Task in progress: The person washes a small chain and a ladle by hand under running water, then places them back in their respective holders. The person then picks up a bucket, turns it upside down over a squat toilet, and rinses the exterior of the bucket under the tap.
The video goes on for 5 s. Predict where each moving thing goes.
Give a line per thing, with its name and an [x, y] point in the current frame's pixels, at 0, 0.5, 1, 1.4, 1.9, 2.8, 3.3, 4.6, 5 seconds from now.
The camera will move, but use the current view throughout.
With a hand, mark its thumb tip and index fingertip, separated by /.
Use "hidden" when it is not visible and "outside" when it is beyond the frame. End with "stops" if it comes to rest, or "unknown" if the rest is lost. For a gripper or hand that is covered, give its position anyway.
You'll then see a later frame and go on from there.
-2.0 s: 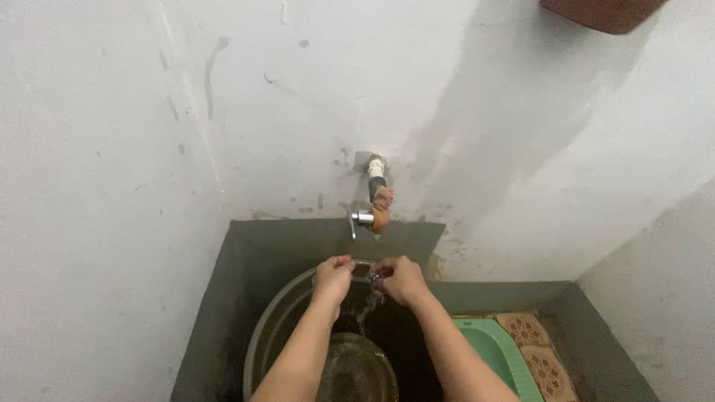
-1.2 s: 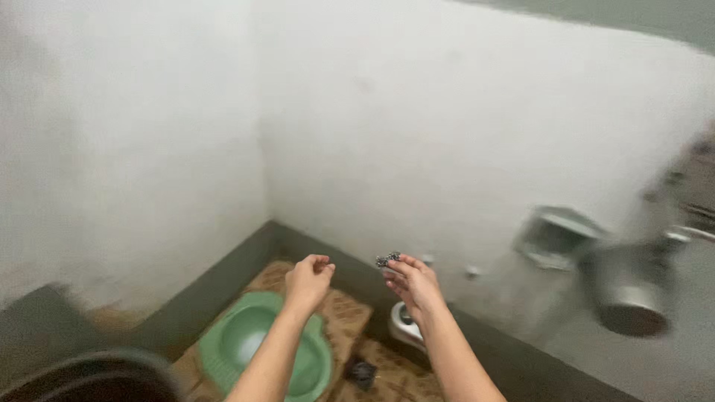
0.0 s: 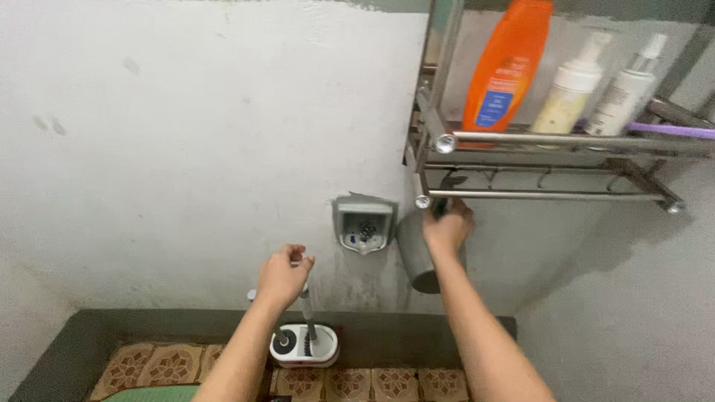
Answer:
gray plastic water ladle: [425, 252] [435, 270] [414, 322] [187, 385] outside hidden hidden outside outside
left hand: [310, 258]/[300, 250] [313, 260]/[295, 245] [316, 281]/[301, 265] [207, 357]/[191, 352] outside outside outside unknown
right hand: [428, 209]/[444, 210] [443, 211]/[451, 211] [426, 269]/[436, 275] [243, 298]/[240, 289] outside outside outside outside outside

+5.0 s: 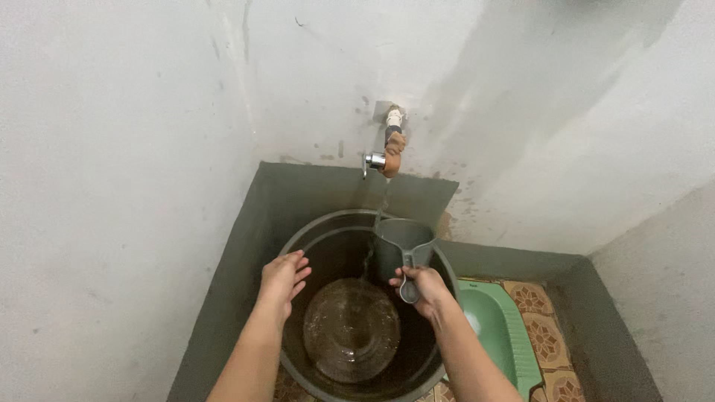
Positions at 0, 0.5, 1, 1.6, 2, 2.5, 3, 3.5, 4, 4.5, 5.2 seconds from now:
gray plastic water ladle: [404, 248] [382, 210] [438, 263] [393, 252] [382, 224] [398, 261] [362, 255] [381, 230] [353, 292] [363, 262] [375, 216]
left hand: [296, 254]/[301, 253] [293, 262]/[301, 260] [275, 280]/[283, 277] [255, 288]/[265, 284] [271, 269]/[273, 265] [264, 259]/[226, 243] [260, 277]/[227, 264] [291, 263]/[261, 248] [295, 273]/[275, 264] [286, 276]/[273, 271] [293, 276]/[278, 266]
right hand: [408, 266]/[402, 267] [394, 235]/[394, 238] [424, 280]/[418, 282] [366, 276]/[374, 270] [390, 254]/[390, 252] [377, 295]/[383, 285] [346, 285]/[360, 280] [395, 249]/[394, 249] [382, 290]/[381, 298] [418, 265]/[409, 271] [394, 242]/[395, 241]

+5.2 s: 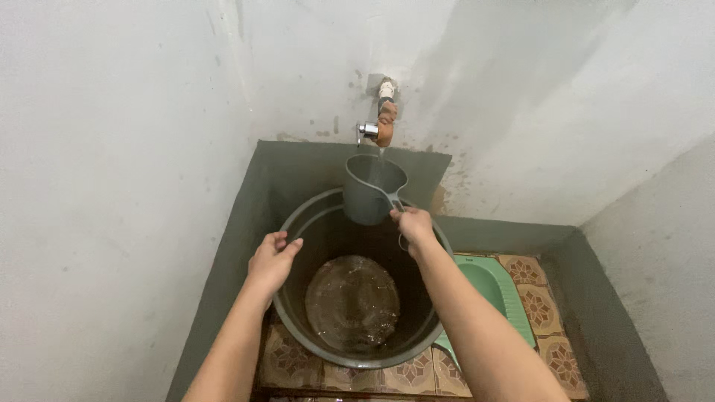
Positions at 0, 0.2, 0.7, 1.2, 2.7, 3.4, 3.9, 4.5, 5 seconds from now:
gray plastic water ladle: [373, 189] [390, 182] [368, 260] [379, 197] [390, 202] [385, 176] [407, 207] [389, 221] [384, 182]
left hand: [298, 240]/[282, 235] [300, 243]/[283, 238] [295, 251]/[274, 245] [283, 250]/[264, 245] [295, 253]/[280, 250] [275, 256]/[264, 254] [272, 259]/[262, 258] [278, 268]/[268, 266] [283, 266]/[272, 264]
right hand: [392, 212]/[393, 212] [404, 210]/[410, 209] [416, 282]/[405, 280] [395, 215]/[394, 219] [414, 243]/[412, 229] [405, 215]/[398, 204] [418, 250]/[416, 243] [393, 256]/[398, 246] [407, 211]/[405, 208]

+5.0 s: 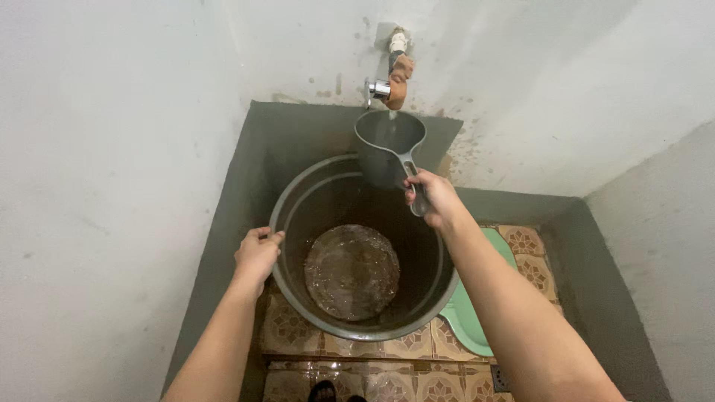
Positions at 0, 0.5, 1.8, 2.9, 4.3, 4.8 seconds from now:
gray plastic water ladle: [389, 146] [439, 186] [398, 139] [467, 161] [395, 146] [469, 192]
left hand: [280, 235]/[268, 233] [291, 228]/[278, 225] [283, 220]/[267, 217] [305, 225]/[289, 221] [275, 225]/[261, 223] [291, 232]/[278, 229]
right hand: [412, 178]/[410, 175] [487, 219]/[473, 204] [411, 164]/[412, 166] [469, 229]/[466, 206] [407, 167]/[403, 166] [459, 234]/[456, 219]

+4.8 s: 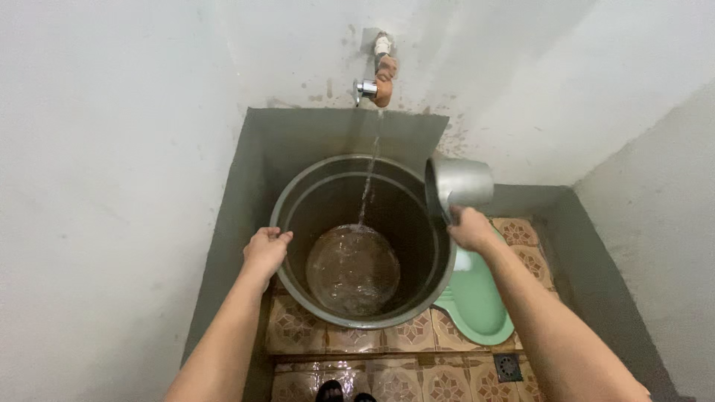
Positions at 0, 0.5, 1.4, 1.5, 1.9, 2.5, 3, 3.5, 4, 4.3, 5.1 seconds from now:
gray plastic water ladle: [458, 186] [442, 170] [363, 185] [364, 188] [358, 198] [359, 224] [378, 175] [370, 161] [384, 148] [456, 90] [463, 71]
chrome tap lever: [357, 93] [357, 93] [353, 95] [350, 97] [352, 107] [352, 107] [352, 107] [354, 104] [350, 107] [347, 109] [348, 98]
left hand: [289, 233]/[277, 231] [304, 219]/[292, 216] [338, 134]/[353, 97] [335, 145]/[353, 107] [337, 156]/[337, 125] [286, 212]/[275, 185] [331, 144]/[322, 135] [350, 106]/[357, 114] [329, 105]/[335, 108] [341, 105]/[346, 104] [353, 101]/[353, 86]
right hand: [450, 227]/[447, 213] [437, 226]/[440, 213] [387, 180]/[389, 195] [389, 187]/[394, 195] [383, 216]/[387, 215] [412, 200]/[406, 211] [396, 203]/[395, 204] [393, 186]/[392, 187] [409, 179]/[407, 173] [442, 156]/[456, 130] [448, 151]/[461, 118]

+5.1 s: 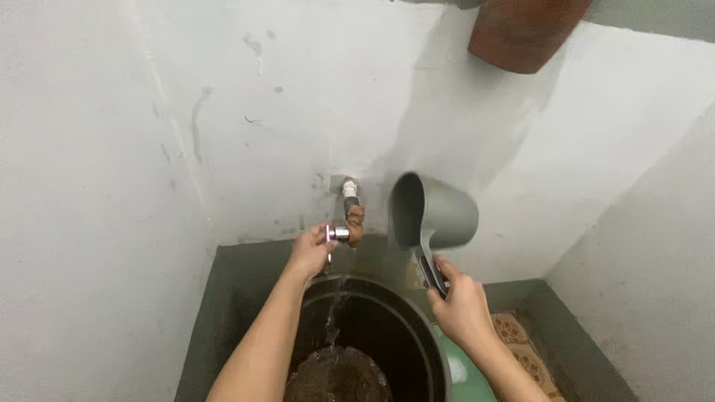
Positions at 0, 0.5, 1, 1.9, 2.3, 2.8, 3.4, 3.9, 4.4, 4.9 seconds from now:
small steel wool scrubber (chain-like): hidden hidden hidden outside outside [411, 280] [341, 231] [339, 236] [329, 238] hidden
gray plastic water ladle: [431, 213] [443, 293] outside outside [561, 368] [337, 370] [310, 351] [313, 348] [309, 356] [305, 358]
left hand: [332, 236]/[331, 221] [376, 295]/[346, 263] outside outside [562, 345]/[520, 336] [321, 353]/[286, 362] [294, 342]/[272, 359] [300, 341]/[276, 353] [292, 347]/[275, 365] [288, 350]/[265, 366]
right hand: [432, 288]/[437, 254] [468, 310]/[463, 316] outside outside outside [423, 282]/[419, 275] [349, 237]/[342, 224] [340, 236]/[336, 235] [344, 237]/[334, 234] [346, 246]/[345, 247]

